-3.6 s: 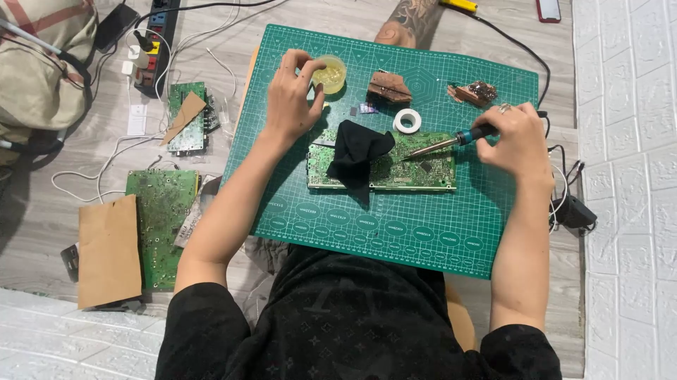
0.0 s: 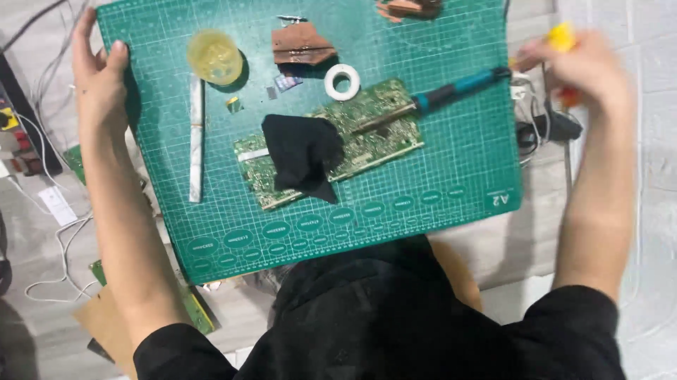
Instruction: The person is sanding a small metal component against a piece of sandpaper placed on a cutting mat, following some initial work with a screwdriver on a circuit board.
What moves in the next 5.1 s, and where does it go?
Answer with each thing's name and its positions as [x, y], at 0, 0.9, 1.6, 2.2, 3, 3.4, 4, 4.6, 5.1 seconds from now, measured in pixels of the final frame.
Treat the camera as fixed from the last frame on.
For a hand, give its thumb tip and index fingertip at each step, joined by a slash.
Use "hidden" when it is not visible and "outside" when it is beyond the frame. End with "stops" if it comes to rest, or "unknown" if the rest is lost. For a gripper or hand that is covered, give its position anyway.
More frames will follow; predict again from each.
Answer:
teal-handled soldering iron: [428, 100] [428, 100] [428, 100] [441, 129] [332, 126] [303, 118] [318, 153] [315, 161] [317, 163]
yellow and red screwdriver: [561, 40] [525, 164] [455, 125] [477, 109] [408, 129] [456, 98] [452, 89] [435, 130] [405, 141]
thin metal soldering tip: [355, 132] [355, 132] [355, 132] [407, 60] [279, 63] [329, 48] [361, 102] [352, 107] [353, 108]
green cutting mat: [323, 121] [356, 177] [333, 169] stops
left hand: [129, 46]/[97, 9] [223, 109]/[224, 94] [291, 106]/[301, 99] [305, 129]/[314, 133] [315, 124]/[331, 114] [288, 101]/[308, 85] [329, 141]/[344, 119] [334, 143]/[342, 108] [332, 140]/[342, 111]
right hand: [540, 49]/[538, 62] [506, 174]/[512, 179] [443, 147]/[454, 133] [430, 138]/[455, 133] [385, 161]/[390, 144] [432, 131]/[439, 91] [464, 109]/[493, 99] [485, 141]/[506, 122] [433, 160]/[466, 148]

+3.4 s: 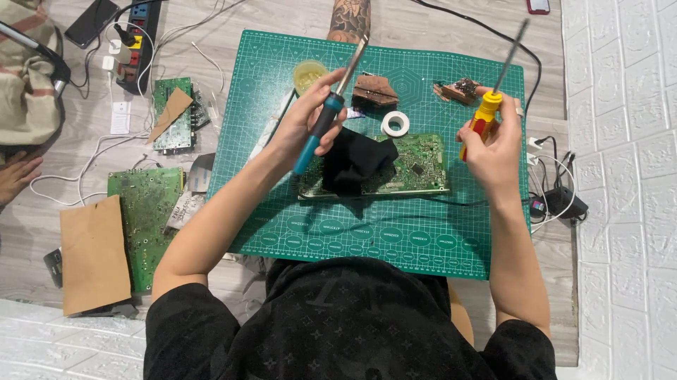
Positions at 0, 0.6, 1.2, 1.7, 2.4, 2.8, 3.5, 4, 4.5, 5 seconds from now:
teal-handled soldering iron: [331, 107] [342, 143] [338, 150] [339, 152] [339, 151] [328, 143] [326, 142] [324, 142] [326, 148] [328, 153]
yellow and red screwdriver: [493, 99] [491, 89] [473, 127] [439, 136] [427, 137] [416, 123] [419, 126] [419, 132] [414, 141] [410, 148]
thin metal soldering tip: [365, 39] [390, 96] [380, 100] [381, 100] [371, 94] [350, 83] [352, 82] [354, 83] [358, 93] [362, 102]
left hand: [325, 85]/[344, 72] [360, 130]/[376, 110] [364, 132]/[376, 98] [363, 129]/[375, 102] [358, 124]/[364, 95] [341, 108]/[346, 84] [341, 111]/[345, 81] [342, 111]/[346, 80] [351, 119]/[354, 87] [351, 127]/[357, 96]
right hand: [465, 130]/[478, 90] [501, 110]/[534, 103] [525, 143]/[548, 126] [467, 157]/[503, 149] [441, 161]/[481, 151] [436, 135]/[446, 116] [448, 132]/[438, 120] [455, 138]/[439, 127] [417, 160]/[422, 154] [414, 165]/[426, 173]

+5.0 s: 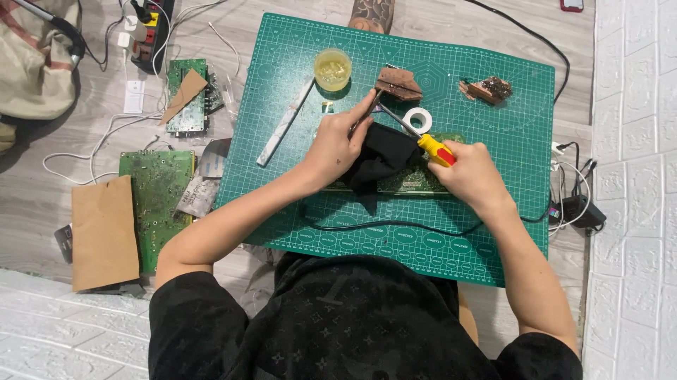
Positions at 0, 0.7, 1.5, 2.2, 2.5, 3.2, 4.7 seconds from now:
yellow and red screwdriver: [427, 142] [426, 135] [429, 139] [428, 132] [429, 136] [429, 130] [432, 125]
right hand: [430, 161]/[443, 169] [428, 148]/[443, 147] [432, 154]/[437, 140] [432, 145]/[439, 130] [434, 148]/[436, 132] [437, 140]/[441, 120] [447, 134]/[445, 124]

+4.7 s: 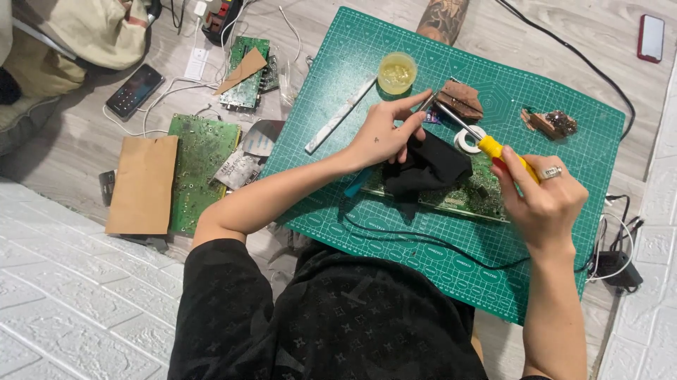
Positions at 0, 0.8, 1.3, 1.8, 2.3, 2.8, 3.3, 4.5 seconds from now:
teal-handled soldering iron: [390, 145] [391, 140] [387, 141] [385, 145] [390, 144] [388, 139] [390, 143] [400, 185]
yellow and red screwdriver: [489, 146] [486, 152] [480, 148] [481, 146] [488, 145] [510, 140] [505, 140] [527, 162]
thin metal soldering tip: [435, 95] [436, 88] [429, 93] [428, 97] [436, 93] [428, 85] [432, 91] [464, 181]
left hand: [422, 120]/[433, 90] [422, 118]/[435, 85] [417, 117]/[429, 87] [418, 118]/[429, 91] [421, 124]/[433, 88] [417, 113]/[425, 79] [417, 112]/[427, 88] [440, 184]/[455, 180]
right hand: [502, 158]/[504, 147] [519, 152]/[484, 156] [486, 169]/[500, 148] [497, 160]/[504, 145] [505, 162]/[515, 145] [515, 160]/[537, 142] [509, 162]/[532, 142] [468, 182]/[487, 170]

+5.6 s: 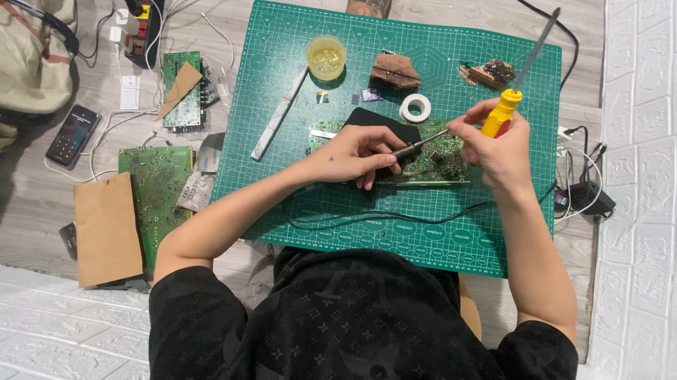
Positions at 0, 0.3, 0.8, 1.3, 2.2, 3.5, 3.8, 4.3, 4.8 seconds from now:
teal-handled soldering iron: [358, 169] [354, 167] [341, 175] stops
yellow and red screwdriver: [510, 99] [532, 92] [499, 105] [476, 120] [473, 122] [466, 126] [479, 121] [467, 127] [481, 113]
thin metal soldering tip: [434, 137] [449, 127] [427, 145] [410, 137] [408, 141] [405, 143] [407, 142] [408, 142] [418, 143]
left hand: [388, 157]/[404, 150] [388, 153]/[404, 145] [398, 164]/[403, 141] [394, 148]/[399, 140] [393, 154]/[393, 142] [390, 148]/[391, 141] [390, 143]/[393, 138] [394, 149]/[391, 118] [389, 150]/[392, 106]
right hand: [454, 124]/[473, 114] [472, 113]/[492, 105] [446, 124]/[461, 116] [419, 140]/[437, 123] [420, 141]/[429, 128] [421, 142]/[422, 139] [425, 144]/[434, 123] [424, 140]/[424, 134] [442, 127]/[440, 128]

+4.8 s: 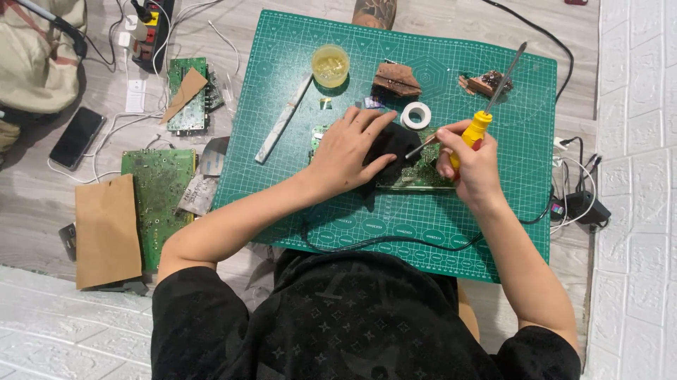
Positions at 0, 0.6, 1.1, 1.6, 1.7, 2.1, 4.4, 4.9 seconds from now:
yellow and red screwdriver: [482, 119] [486, 118] [487, 105] [464, 106] stops
thin metal soldering tip: [420, 148] [425, 130] [352, 82] [371, 110] [375, 112] [401, 129] hidden hidden
left hand: [392, 153]/[396, 111] [389, 134]/[398, 120] [360, 100]/[355, 68] [380, 121]/[368, 72] [385, 126]/[375, 79] [394, 147]/[401, 137] [350, 113]/[353, 71] [350, 111]/[353, 69]
right hand: [444, 132]/[442, 133] [444, 130]/[441, 128] [485, 123]/[499, 111] [471, 116]/[476, 106] [466, 113]/[469, 108] [400, 155]/[414, 127] unknown

